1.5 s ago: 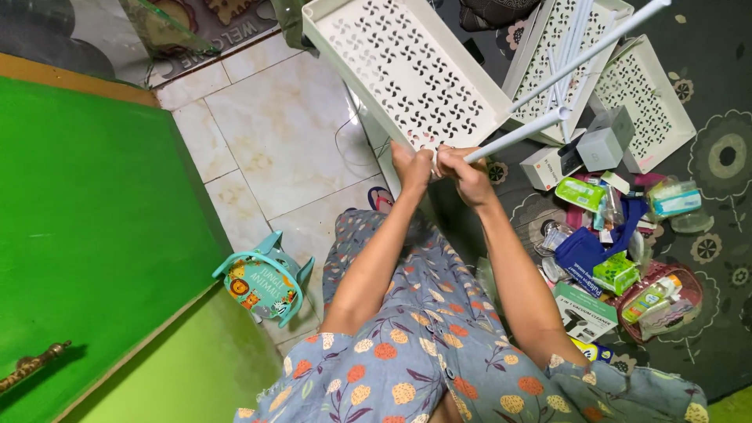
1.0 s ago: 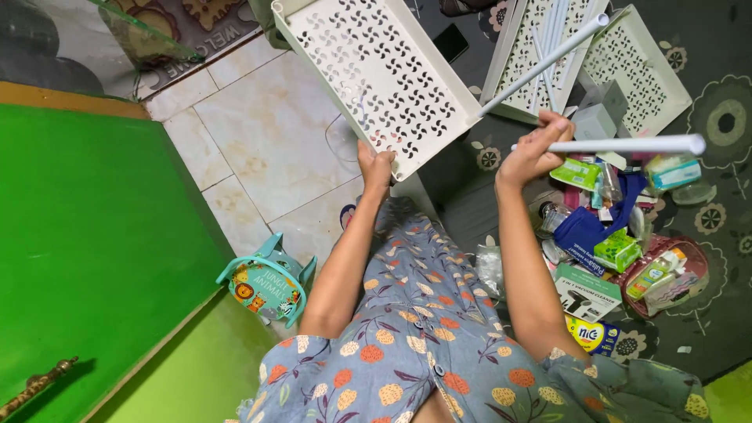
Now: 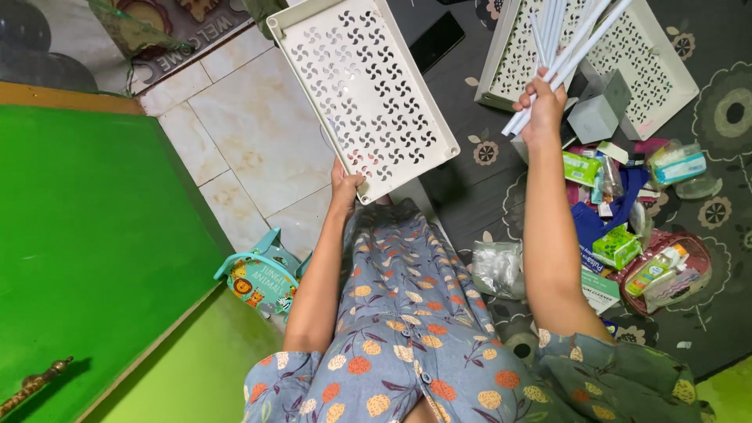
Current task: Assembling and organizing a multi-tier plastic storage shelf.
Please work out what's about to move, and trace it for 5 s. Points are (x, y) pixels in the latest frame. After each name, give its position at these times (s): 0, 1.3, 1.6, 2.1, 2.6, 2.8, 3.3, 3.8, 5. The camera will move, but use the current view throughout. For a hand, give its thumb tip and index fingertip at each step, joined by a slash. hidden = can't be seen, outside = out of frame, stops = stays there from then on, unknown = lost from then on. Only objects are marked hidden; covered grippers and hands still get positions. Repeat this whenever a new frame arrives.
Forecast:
white perforated shelf tray with wheels: (363, 94) (335, 111) (303, 138) (196, 232) (173, 269) (171, 290) (177, 335) (216, 353) (337, 346)
left hand: (361, 178)/(354, 147) (342, 191)/(331, 162) (318, 220)/(307, 196) (235, 304)/(214, 295) (222, 343)/(202, 327) (219, 353)/(204, 339) (241, 383)/(229, 377) (297, 376)/(287, 376) (390, 347)/(377, 348)
right hand: (537, 77)/(541, 67) (463, 66)/(470, 67) (403, 118)/(391, 72) (283, 220)/(257, 189) (232, 313)/(199, 314) (258, 281)/(251, 284) (238, 240)/(217, 239) (309, 314)/(306, 313) outside

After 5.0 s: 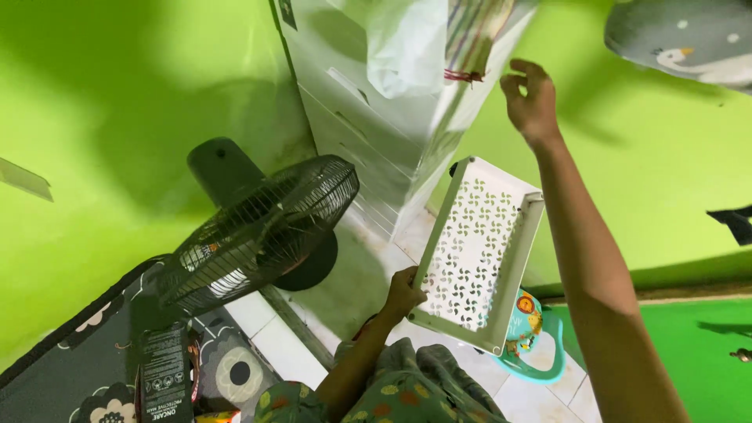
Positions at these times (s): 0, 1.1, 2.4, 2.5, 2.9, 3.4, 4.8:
white perforated shelf tray with wheels: (476, 253) (528, 235) outside outside outside outside outside
striped cleaning cloth: (475, 35) hidden outside outside outside outside outside
left hand: (423, 295)/(430, 276) (441, 280)/(459, 253) outside outside outside outside outside

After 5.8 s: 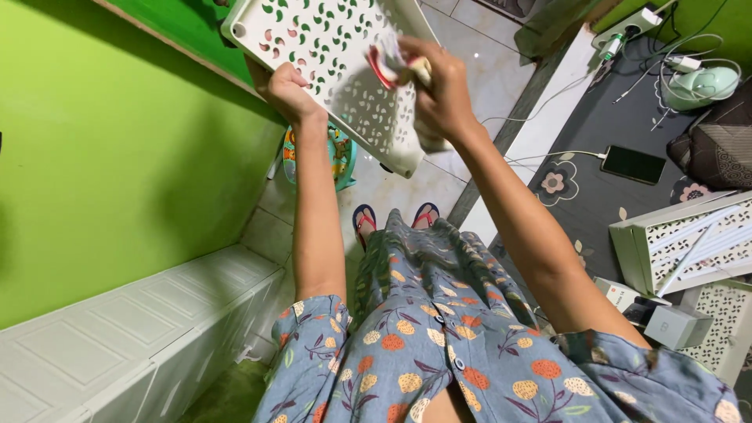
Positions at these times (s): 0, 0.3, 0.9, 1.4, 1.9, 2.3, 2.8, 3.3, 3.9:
white perforated shelf tray with wheels: (341, 65) (358, 66) (386, 100) (397, 104) (397, 98) (376, 77) (419, 79) (476, 107) (504, 141)
striped cleaning cloth: (409, 85) (378, 90) (414, 76) (418, 70) (423, 57) (477, 133) (522, 142) (603, 217) (640, 228)
left hand: (296, 72)/(289, 90) (307, 95)/(294, 73) (343, 125)/(328, 107) (348, 123)/(329, 110) (349, 124)/(342, 117) (333, 109)/(327, 92) (361, 110)/(363, 95) (402, 120)/(409, 99) (443, 138)/(450, 123)
right hand: (424, 91)/(396, 59) (389, 123)/(351, 100) (396, 73)/(383, 16) (404, 59)/outside (402, 57)/outside (469, 123)/(451, 97) (530, 147)/(526, 101) (624, 209)/(618, 202) (648, 243)/(641, 224)

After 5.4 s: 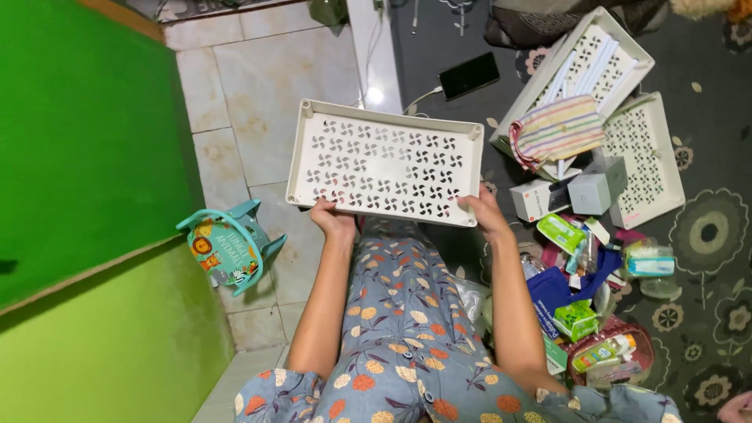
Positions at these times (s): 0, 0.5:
white perforated shelf tray with wheels: (385, 163) (372, 155)
left hand: (330, 202)/(330, 185) (266, 202)/(267, 198)

